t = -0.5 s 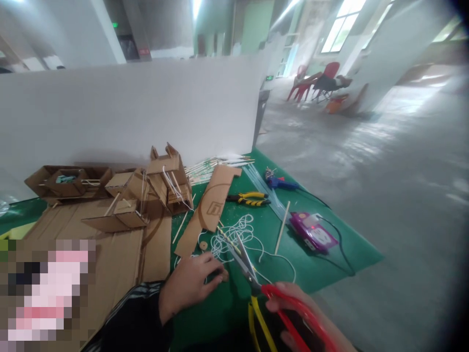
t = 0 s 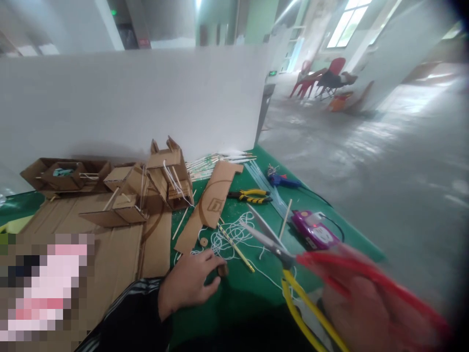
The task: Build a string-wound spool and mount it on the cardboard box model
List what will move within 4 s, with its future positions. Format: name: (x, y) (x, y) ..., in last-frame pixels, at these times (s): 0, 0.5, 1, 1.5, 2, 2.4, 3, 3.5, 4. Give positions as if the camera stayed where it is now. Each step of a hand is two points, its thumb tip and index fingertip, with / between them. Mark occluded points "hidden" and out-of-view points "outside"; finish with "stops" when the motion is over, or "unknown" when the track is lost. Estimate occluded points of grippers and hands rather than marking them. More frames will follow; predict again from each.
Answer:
red and yellow handled scissors: (286, 258) (285, 268) (261, 270) (271, 252) (248, 238) (241, 239) (251, 232) (259, 223) (285, 207)
small round cardboard disc: (222, 270) (225, 273) (225, 272) (218, 262) (205, 239) (198, 235) (198, 238) (197, 240) (199, 235)
left hand: (219, 279)/(227, 267) (224, 280)/(225, 266) (221, 282)/(223, 268) (216, 266)/(223, 261) (205, 239)/(205, 235) (198, 234)/(195, 240) (196, 234)/(190, 238) (195, 234)/(189, 238) (198, 237)/(190, 243)
right hand: (335, 273)/(327, 250) (357, 242)/(330, 240) (277, 222)/(275, 239) (329, 235)/(315, 241) (260, 250)/(259, 226) (247, 254)/(242, 236) (256, 251)/(256, 249) (262, 249)/(265, 243) (278, 243)/(275, 228)

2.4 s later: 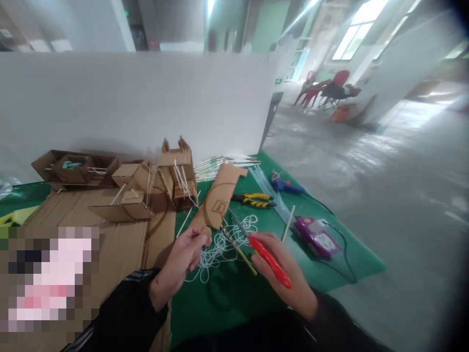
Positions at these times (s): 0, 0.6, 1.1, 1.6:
red and yellow handled scissors: (250, 240) (257, 234) (267, 226) (295, 211)
right hand: (255, 255)/(250, 237) (263, 252)/(262, 251) (271, 251)/(272, 246) (287, 245)/(284, 231)

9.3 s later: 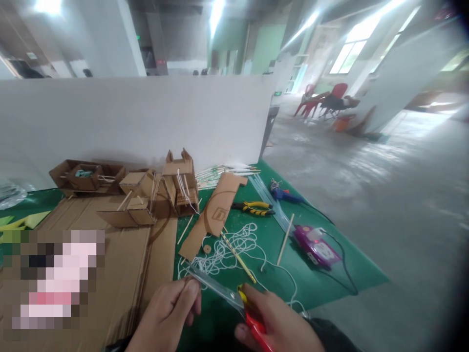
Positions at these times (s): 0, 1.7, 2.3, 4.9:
red and yellow handled scissors: (239, 302) (217, 242) stops
left hand: (198, 277)/(196, 315) (133, 253)/(147, 260) (165, 246)/(175, 243) (116, 170)/(108, 169)
right hand: (233, 330)/(241, 316) (181, 193)/(182, 191) (195, 212)/(195, 218) (217, 216)/(223, 218)

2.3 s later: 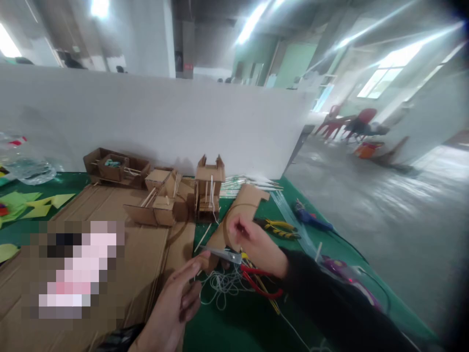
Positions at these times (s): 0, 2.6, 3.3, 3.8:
small round cardboard disc: hidden (259, 239) (260, 260) (256, 263)
left hand: (202, 261)/(208, 258) (154, 168)/(145, 166) (264, 268)/(252, 253) (262, 270)/(245, 256)
right hand: (231, 227)/(231, 233) (262, 237)/(264, 240) (286, 273)/(277, 262) (280, 278)/(268, 266)

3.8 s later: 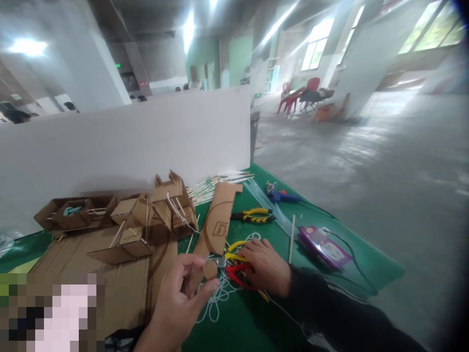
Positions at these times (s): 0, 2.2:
red and yellow handled scissors: (224, 263) (235, 314)
small round cardboard disc: (210, 270) (205, 292)
left hand: (214, 276)/(201, 266) (207, 301)/(195, 291)
right hand: (251, 269)/(241, 261) outside/(221, 331)

